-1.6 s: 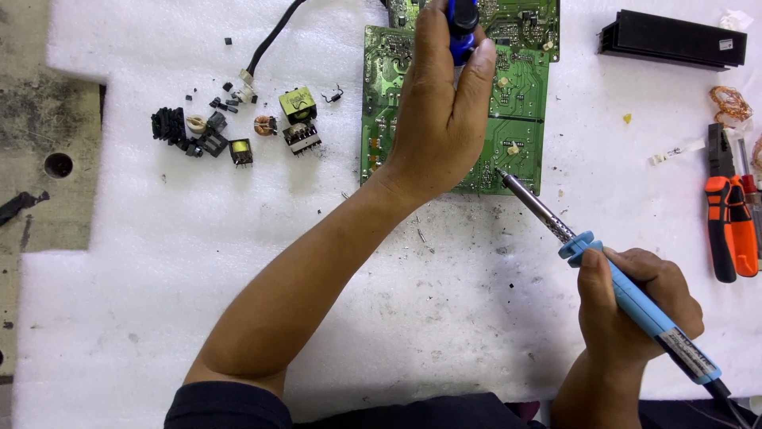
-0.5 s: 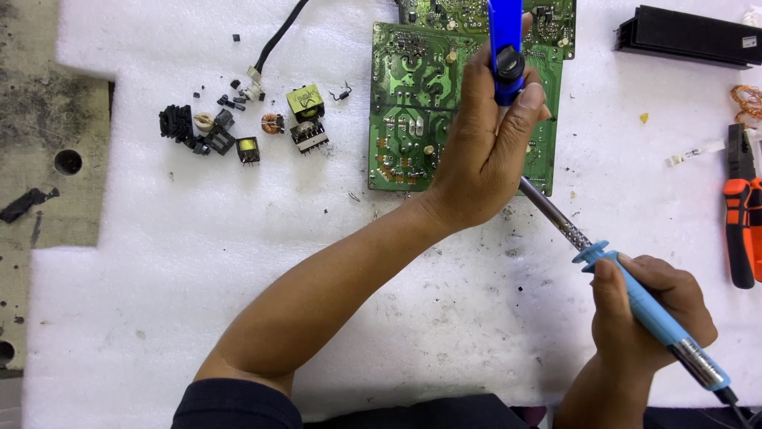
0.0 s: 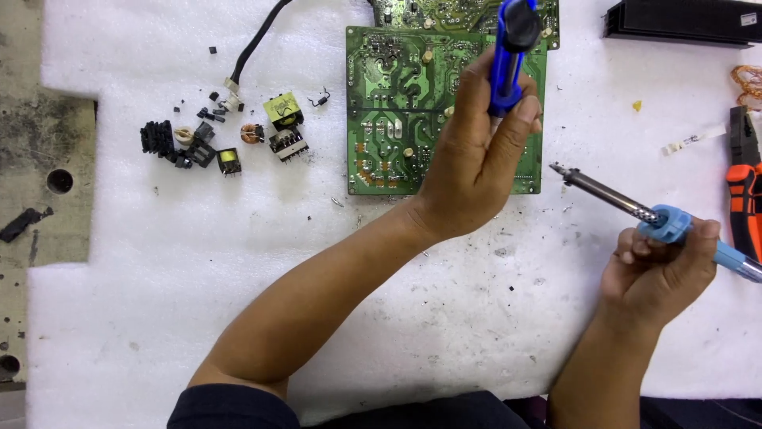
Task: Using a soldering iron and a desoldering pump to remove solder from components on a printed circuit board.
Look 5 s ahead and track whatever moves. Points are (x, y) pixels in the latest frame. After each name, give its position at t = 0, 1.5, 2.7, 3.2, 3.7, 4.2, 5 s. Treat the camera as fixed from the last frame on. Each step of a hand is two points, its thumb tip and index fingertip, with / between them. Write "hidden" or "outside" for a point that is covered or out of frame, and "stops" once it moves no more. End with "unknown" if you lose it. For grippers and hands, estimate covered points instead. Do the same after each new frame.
light blue soldering iron: (673, 226) (643, 226) (630, 112) (627, 108) (617, 102) (617, 108) (627, 127)
blue and silver desoldering pump: (508, 69) (343, 117) (336, 119) (336, 118) (337, 116) (337, 116) (387, 37)
green circuit board with black stripe: (445, 112) (442, 115) (445, 92) stops
left hand: (530, 111)/(520, 48) (436, 197)/(401, 84) (367, 156)/(401, 24) (377, 163)/(401, 24) (369, 154)/(402, 24) (379, 165)/(398, 24) (423, 95)/outside
right hand: (715, 226)/(677, 233) (667, 220)/(651, 220) (660, 95)/(649, 94) (657, 93)/(645, 91) (641, 82)/(632, 82) (638, 93)/(632, 91) (648, 119)/(645, 109)

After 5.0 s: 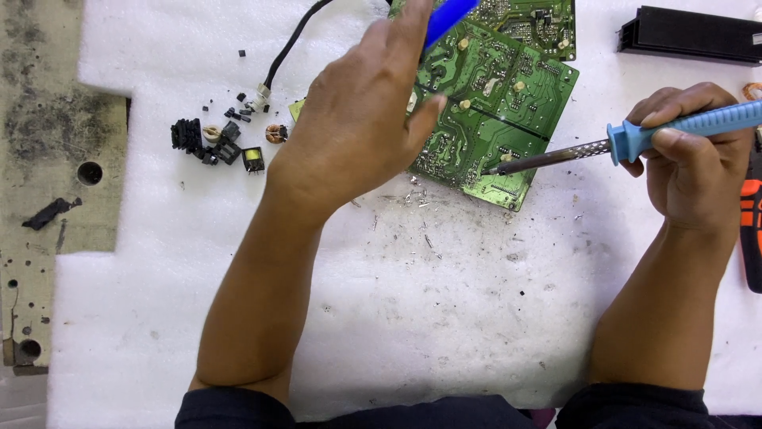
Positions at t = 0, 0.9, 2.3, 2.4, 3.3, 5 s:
light blue soldering iron: (637, 139) (635, 148) (666, 127) (668, 123) outside hidden
blue and silver desoldering pump: (411, 48) (467, 73) (383, 70) (400, 52) (409, 53) (410, 106)
green circuit board with black stripe: (462, 101) (462, 101) (462, 101) (462, 101) (513, 99) (586, 85)
left hand: (443, 102)/outside (490, 77)/(477, 19) outside/(433, 58) outside/(409, 63) (456, 61)/(428, 62) (494, 83)/(466, 45)
right hand: (657, 132)/(656, 123) (656, 144)/(647, 136) (699, 122)/(683, 114) (703, 119)/(685, 110) outside unknown

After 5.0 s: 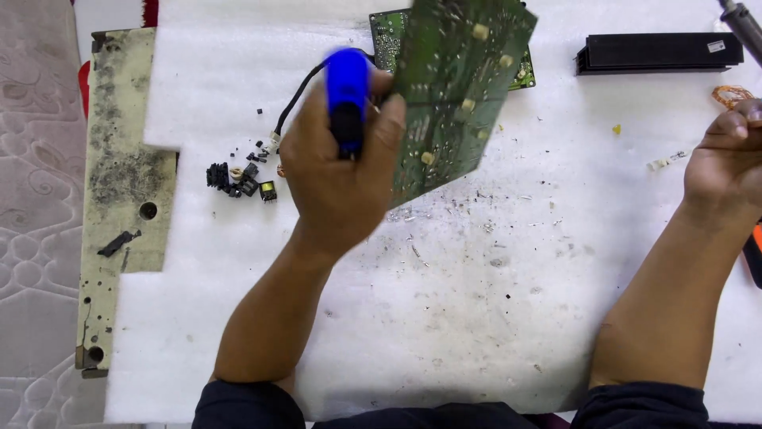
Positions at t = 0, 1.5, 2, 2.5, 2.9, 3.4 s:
light blue soldering iron: hidden (708, 95) (702, 96) (699, 94) (703, 95) (687, 113)
blue and silver desoldering pump: (346, 129) (390, 172) (370, 134) (371, 131) (393, 155) (406, 177)
green circuit board with black stripe: (450, 101) (429, 132) (416, 111) (422, 96) (428, 107) (432, 128)
left hand: (401, 107)/(379, 85) (417, 182)/(429, 162) (399, 127)/(406, 109) (408, 121)/(406, 99) (433, 141)/(418, 141) (445, 187)/(437, 102)

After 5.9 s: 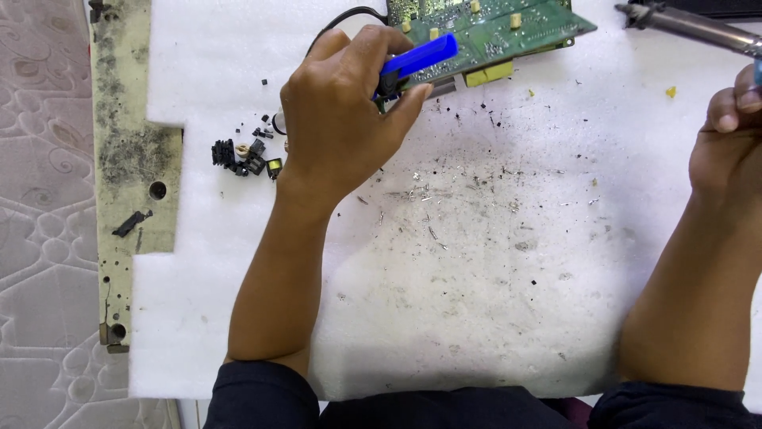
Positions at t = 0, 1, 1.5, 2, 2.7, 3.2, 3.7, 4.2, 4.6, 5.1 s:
light blue soldering iron: (741, 42) (656, 108) (633, 66) (622, 86) (675, 90) (615, 108) (610, 113) (609, 112) (610, 115) (605, 143)
blue and silver desoldering pump: (375, 83) (406, 153) (347, 96) (342, 83) (320, 19) (370, 126) (374, 119) (369, 122) (370, 126) (375, 132)
green circuit board with black stripe: (476, 42) (445, 94) (443, 96) (441, 106) (444, 121) stops
left hand: (429, 85)/(402, 52) (415, 154)/(458, 119) (378, 99)/(349, 67) (370, 86)/(347, 60) outside/(331, 26) (385, 109)/(353, 69) (390, 112)/(326, 58) (386, 119)/(343, 63) (389, 119)/(351, 63) (396, 122)/(362, 64)
right hand: outside (709, 65)/(677, 97) (692, 47)/(642, 58) (675, 73)/(626, 104) (754, 50)/(684, 81) (649, 56)/(623, 96) (650, 67)/(616, 106) (648, 65)/(615, 104) (646, 70)/(616, 106) (638, 103)/(616, 126)

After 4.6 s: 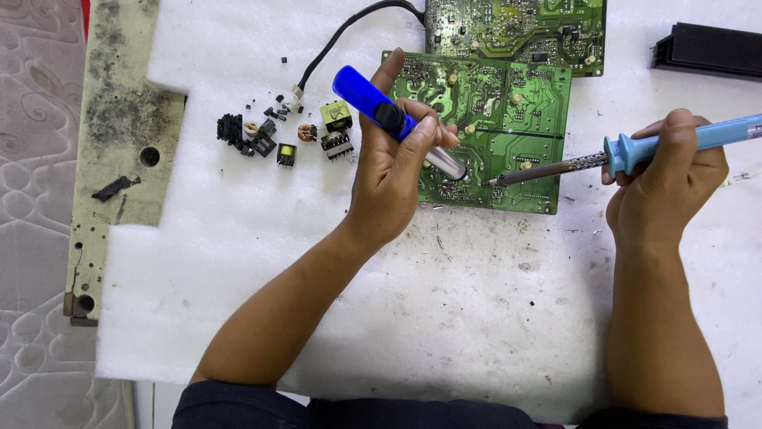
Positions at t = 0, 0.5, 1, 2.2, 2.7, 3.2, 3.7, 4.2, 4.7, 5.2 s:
light blue soldering iron: (633, 153) (626, 180) (609, 201) (627, 173) (621, 182) (617, 185) (620, 180) (631, 171) (711, 146) (673, 146)
blue and silver desoldering pump: (406, 129) (413, 135) (416, 138) (400, 136) (404, 138) (403, 141) (404, 137) (416, 139) (401, 133) (333, 112)
left hand: (429, 125)/(396, 59) (438, 130)/(411, 63) (442, 134)/(416, 69) (424, 127)/(401, 72) (430, 130)/(406, 77) (431, 133)/(411, 79) (432, 131)/(410, 77) (442, 131)/(423, 79) (433, 123)/(460, 100) (318, 81)/(320, 19)
right hand: (677, 115)/(640, 145) (667, 146)/(639, 164) (641, 172)/(628, 187) (667, 137)/(640, 159) (655, 147)/(633, 168) (652, 151)/(640, 169) (653, 145)/(630, 163) (669, 132)/(644, 152) outside/(722, 139) (723, 109)/(682, 145)

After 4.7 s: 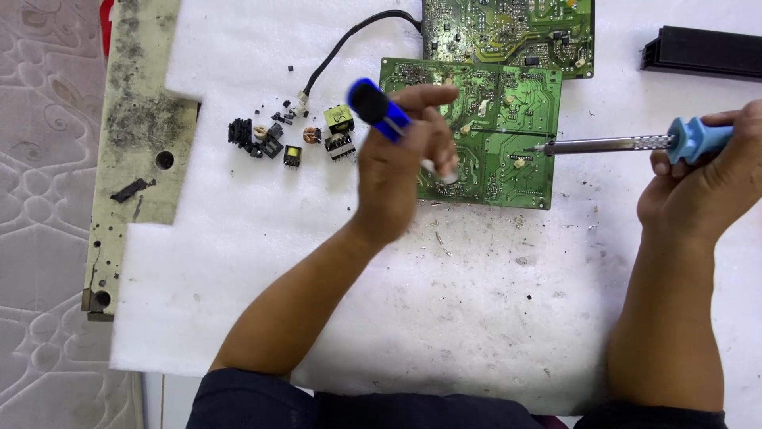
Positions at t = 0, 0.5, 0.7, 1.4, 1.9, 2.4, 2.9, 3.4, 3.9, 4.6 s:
light blue soldering iron: (697, 139) (660, 141) (656, 141) (649, 142) (616, 139) (523, 176) (530, 180) (660, 159) (626, 150) (622, 150)
blue and silver desoldering pump: (399, 129) (337, 112) (340, 113) (372, 120) (355, 127) (386, 142) (376, 136) (346, 105) (359, 114) (364, 116)
left hand: (428, 120)/(452, 98) (323, 84)/(324, 29) (326, 82)/(328, 31) (380, 87)/(392, 53) (331, 92)/(316, 74) (366, 118)/(349, 88) (358, 112)/(339, 82) (366, 94)/(331, 48) (359, 93)/(352, 59) (366, 97)/(362, 65)
right hand: (751, 107)/(707, 133) (705, 104)/(669, 139) (700, 106)/(667, 135) (694, 106)/(659, 134) (610, 149)/(625, 122) (479, 209)/(507, 184) (487, 203)/(514, 193) (704, 169)/(684, 151) (651, 133)/(638, 144) (648, 132)/(633, 144)

